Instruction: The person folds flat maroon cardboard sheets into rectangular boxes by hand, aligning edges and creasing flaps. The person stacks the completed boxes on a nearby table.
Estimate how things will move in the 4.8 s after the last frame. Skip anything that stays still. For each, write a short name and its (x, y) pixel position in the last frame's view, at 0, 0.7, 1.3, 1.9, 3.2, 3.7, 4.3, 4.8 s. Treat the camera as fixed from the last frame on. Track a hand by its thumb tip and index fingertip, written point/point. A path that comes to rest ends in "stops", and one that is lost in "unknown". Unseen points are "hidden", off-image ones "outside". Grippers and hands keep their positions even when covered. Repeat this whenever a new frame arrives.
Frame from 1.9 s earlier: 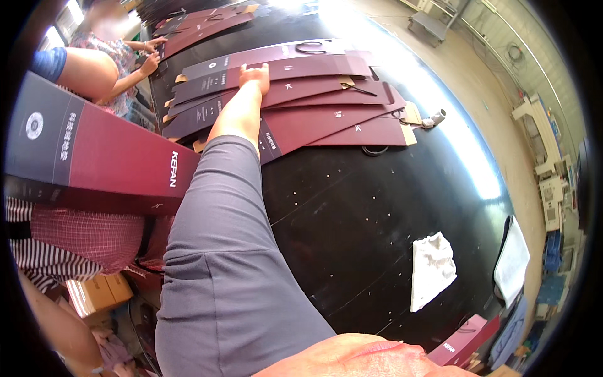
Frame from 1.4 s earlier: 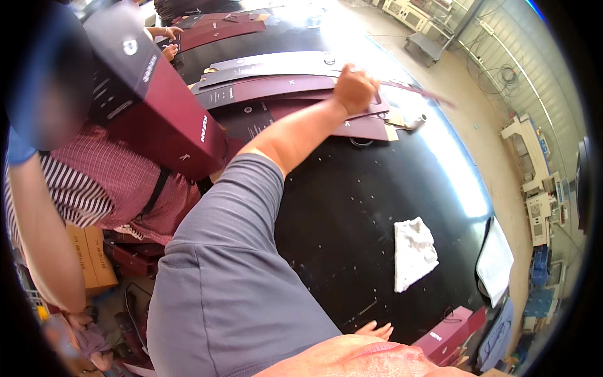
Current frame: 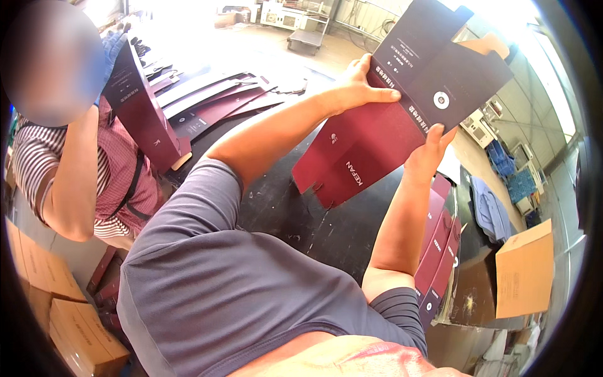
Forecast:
maroon and navy cardboard box: (396, 118) (382, 153) (369, 161) (367, 161) (381, 186) (408, 173) (403, 169) (392, 150)
left hand: (393, 96)/(376, 63) (403, 121)/(405, 44) (402, 135)/(412, 95) (394, 145)/(417, 103) (408, 181)/(418, 128) (405, 192)/(414, 143) (404, 200)/(401, 152) (391, 195)/(392, 130)
right hand: (428, 120)/(431, 106) (451, 130)/(441, 92) (452, 87)/(456, 70) (494, 157)/(461, 82) (433, 132)/(433, 122) (434, 148)/(438, 128) (426, 157)/(419, 123) (449, 134)/(449, 103)

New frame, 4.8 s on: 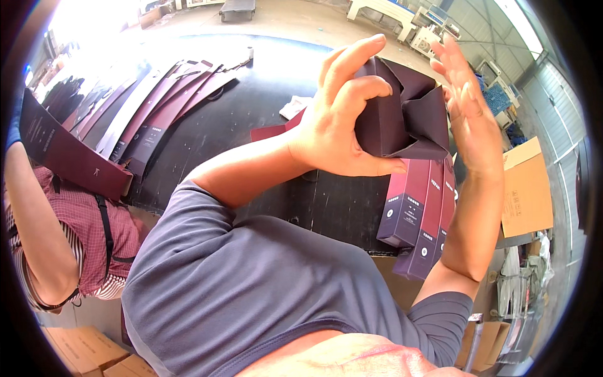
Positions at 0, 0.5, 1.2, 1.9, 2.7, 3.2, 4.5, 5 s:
maroon and navy cardboard box: (391, 113) (385, 127) (385, 153) (372, 133) (380, 131) (379, 122) (350, 132) (343, 128)
left hand: (398, 166)/(389, 88) (367, 195)/(348, 76) (364, 207)/(359, 124) (347, 179)/(356, 163) (368, 161)/(395, 100) (357, 151)/(381, 102) (321, 153)/(330, 162) (336, 167)/(331, 95)
right hand: (456, 83)/(443, 43) (433, 101)/(418, 67) (415, 168)/(435, 90) (406, 139)/(412, 95) (410, 122)/(417, 120) (428, 119)/(411, 106) (421, 134)/(389, 122) (415, 143)/(381, 111)

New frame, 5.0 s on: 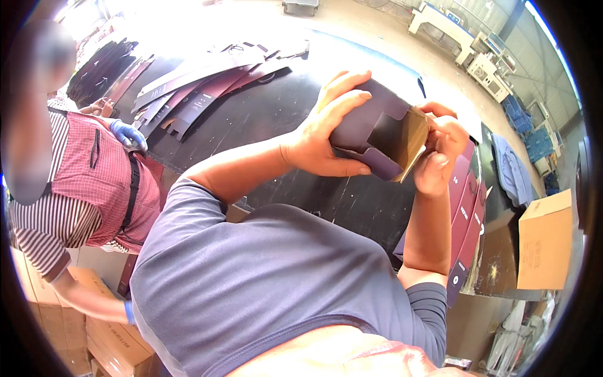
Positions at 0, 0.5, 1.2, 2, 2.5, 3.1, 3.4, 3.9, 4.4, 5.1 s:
maroon and navy cardboard box: (379, 130) (390, 123) (400, 115) (409, 122) (412, 122) (414, 144) (427, 162) (455, 189) (466, 188) (466, 188)
maroon and navy cardboard box: hidden hidden hidden (239, 85) (239, 85) (239, 85) (239, 85) (239, 85) (239, 85) (185, 51)
left hand: (366, 169)/(371, 94) (384, 154)/(385, 97) (382, 149)/(391, 80) (388, 151)/(405, 68) (393, 153)/(410, 69) (399, 169)/(423, 105) (382, 219)/(417, 201) (445, 228)/(446, 210) (249, 88)/(249, 79) (239, 81)/(241, 78)
right hand: (448, 159)/(420, 120) (426, 138)/(417, 123) (414, 101)/(428, 110) (434, 117)/(454, 122) (429, 111)/(449, 107) (453, 148)/(456, 128) (438, 219)/(436, 215) (453, 256)/(467, 256) (395, 213)/(409, 203) (380, 210)/(392, 201)

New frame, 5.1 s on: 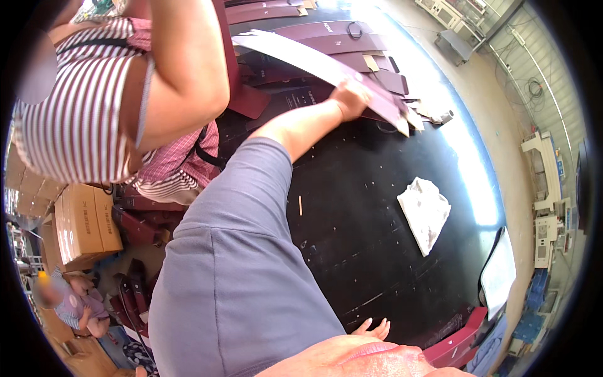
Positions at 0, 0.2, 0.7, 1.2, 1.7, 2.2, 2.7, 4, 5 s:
maroon and navy cardboard box: (325, 71) (400, 213) (402, 336) outside outside (465, 374) outside (438, 354) (438, 372)
left hand: (361, 102)/(365, 100) (381, 208)/(396, 206) (392, 276)/(384, 247) (421, 306)/(430, 292) outside/(515, 346) (466, 371)/(516, 350) (520, 316)/(537, 210) unknown
right hand: (370, 320)/(386, 320) (386, 323)/(399, 324) (410, 284)/(411, 294) (475, 348)/(489, 335) outside/(499, 352) outside/(514, 361) (507, 338)/(522, 307) unknown

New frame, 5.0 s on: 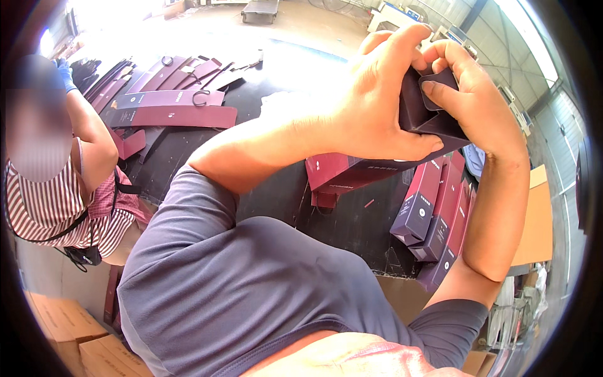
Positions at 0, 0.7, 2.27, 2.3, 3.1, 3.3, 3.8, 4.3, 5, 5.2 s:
maroon and navy cardboard box: (396, 151) (421, 143) (385, 148) (384, 147) (370, 156) (366, 162) (364, 163) (350, 155) (378, 120) (350, 115)
left hand: (425, 137)/(430, 37) (438, 155)/(450, 63) (380, 178)/(377, 149) (378, 176)/(375, 147) (360, 181)/(347, 158) (357, 185)/(346, 164) (358, 187)/(345, 166) (324, 154)/(347, 115) (339, 160)/(342, 104) (320, 172)/(339, 137)
right hand: (431, 85)/(428, 63) (432, 101)/(422, 58) (402, 142)/(389, 85) (401, 142)/(388, 84) (378, 145)/(373, 102) (382, 150)/(371, 113) (381, 151)/(379, 123) (358, 160)/(373, 129) (388, 133)/(373, 123) (332, 174)/(357, 136)

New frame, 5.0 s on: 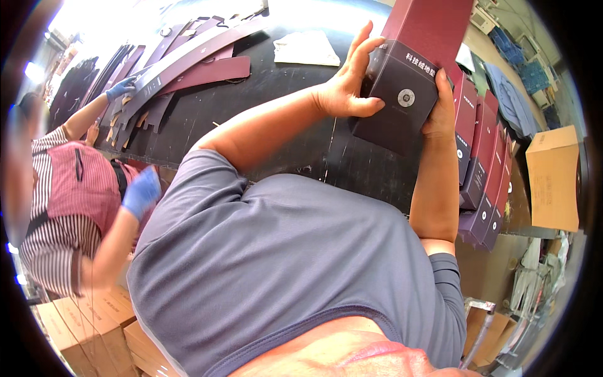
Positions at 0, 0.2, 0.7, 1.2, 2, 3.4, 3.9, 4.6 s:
maroon and navy cardboard box: (416, 57) (382, 51) (412, 58) (430, 55) (389, 60) (436, 113) (444, 96) (444, 96)
flat maroon and navy cardboard sheet: hidden hidden hidden hidden hidden (186, 68) (186, 69) (342, 79)
left hand: (379, 104)/(374, 37) (355, 117)/(373, 76) (358, 123)/(365, 67) (368, 115)/(370, 62) (359, 105)/(367, 48) (257, 85)/(248, 74) (191, 81)/(188, 77) (330, 116)/(341, 111)
right hand: (434, 73)/(413, 59) (369, 119)/(393, 74) (372, 133)/(377, 94) (368, 119)/(375, 97) (413, 62)/(390, 55) (426, 119)/(440, 104) (411, 137)/(424, 121) (346, 39)/(343, 48)

